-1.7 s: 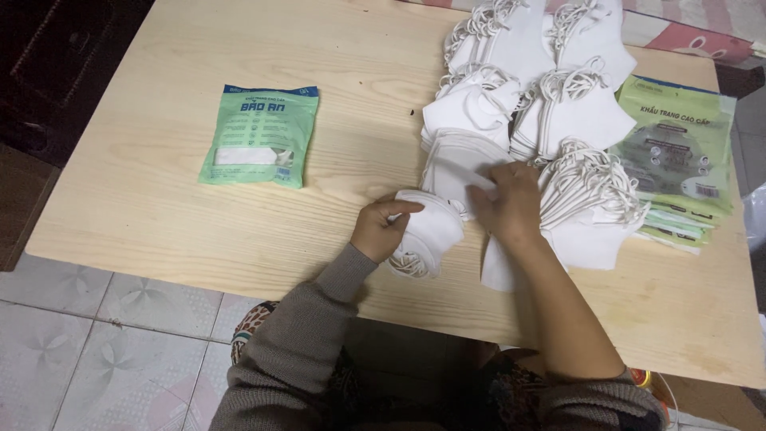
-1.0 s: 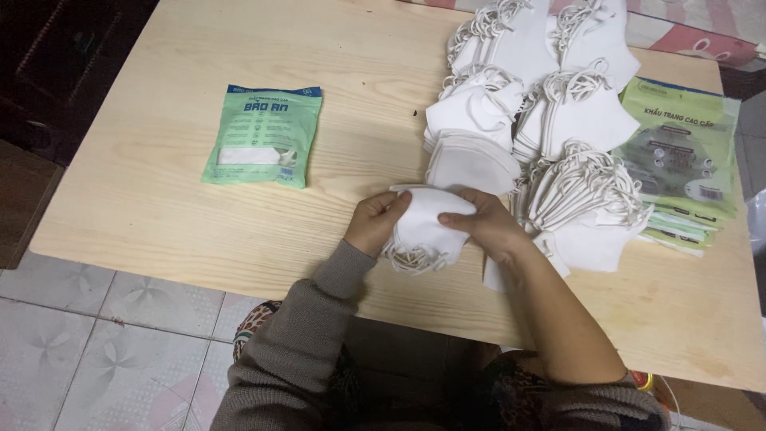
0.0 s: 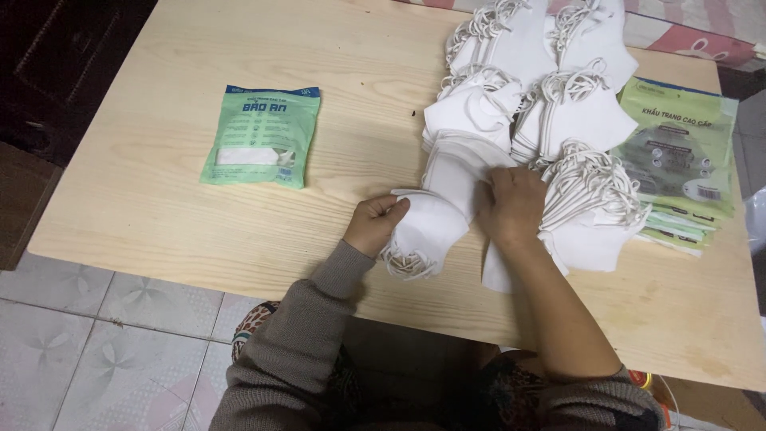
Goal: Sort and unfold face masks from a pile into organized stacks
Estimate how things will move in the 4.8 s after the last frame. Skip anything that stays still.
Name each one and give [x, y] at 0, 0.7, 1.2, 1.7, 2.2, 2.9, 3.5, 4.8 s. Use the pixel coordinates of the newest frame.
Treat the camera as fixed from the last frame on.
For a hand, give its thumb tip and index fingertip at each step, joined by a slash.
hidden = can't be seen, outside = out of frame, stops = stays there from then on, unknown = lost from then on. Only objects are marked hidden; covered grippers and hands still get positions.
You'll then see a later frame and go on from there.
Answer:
white face mask: [462, 174] [493, 168] [434, 224] [432, 225] hidden hidden hidden hidden
right hand: [483, 186]/[491, 178] [544, 155]/[560, 157] [452, 198]/[463, 196] [444, 203]/[455, 200] [438, 213]/[438, 192] [467, 193]/[488, 166] [492, 170]/[500, 164] [458, 194]/[460, 190]

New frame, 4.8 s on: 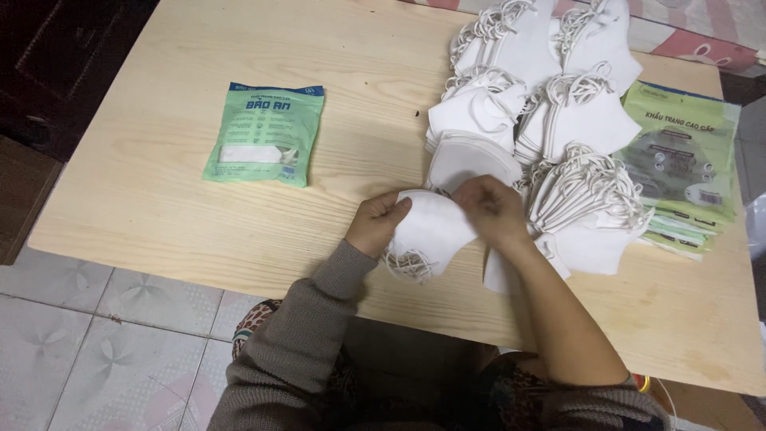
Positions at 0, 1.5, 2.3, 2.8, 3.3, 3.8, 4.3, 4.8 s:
white face mask: [472, 162] [430, 221] hidden hidden hidden hidden hidden hidden
white face mask: hidden [473, 163] [463, 169] [463, 174] [450, 205] hidden hidden hidden
left hand: [413, 196]/[420, 196] [397, 188]/[407, 191] [406, 196]/[410, 192] [406, 209]/[408, 179] [406, 191]/[413, 191] [408, 195]/[412, 203] [406, 201]/[410, 205] [401, 191]/[406, 187]
right hand: [461, 195]/[463, 192] [448, 202]/[453, 200] [481, 192]/[497, 160] [488, 176]/[492, 172] [475, 190]/[480, 185] [474, 184]/[483, 178] [482, 191]/[499, 157] [519, 166]/[524, 160]

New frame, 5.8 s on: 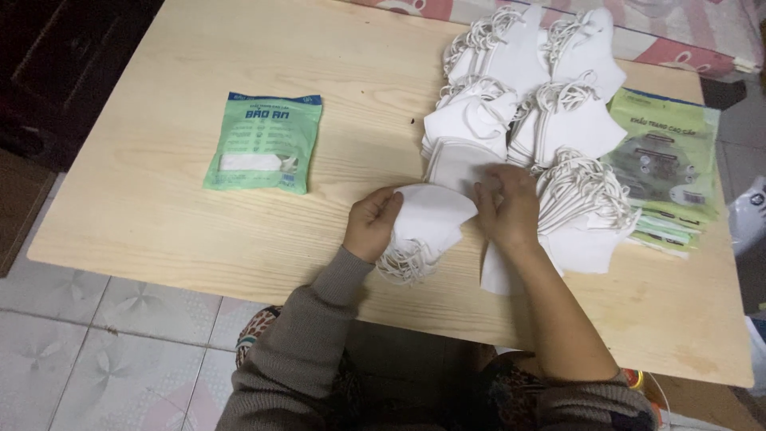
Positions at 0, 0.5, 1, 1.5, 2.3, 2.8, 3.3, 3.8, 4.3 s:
small stack of white face masks: [425, 229] [421, 239] [412, 244] [421, 241] stops
white face mask: [461, 165] [458, 174] [463, 206] [426, 234] hidden hidden hidden hidden hidden
white face mask: hidden hidden hidden [471, 170] [459, 174] [476, 177] [426, 230] hidden hidden
left hand: [397, 191]/[406, 191] [392, 203]/[402, 202] [398, 205]/[404, 199] [401, 206]/[409, 202] [398, 205]/[405, 203] [397, 206]/[403, 206] [394, 201]/[403, 203] [403, 208]/[408, 205] [403, 207]/[406, 203]
right hand: [480, 182]/[488, 167] [480, 184]/[497, 166] [495, 202]/[506, 193] [451, 224]/[455, 223] [485, 186]/[495, 169] [523, 177]/[529, 172] [462, 220]/[467, 215] [454, 221]/[457, 216] [477, 186]/[489, 179]

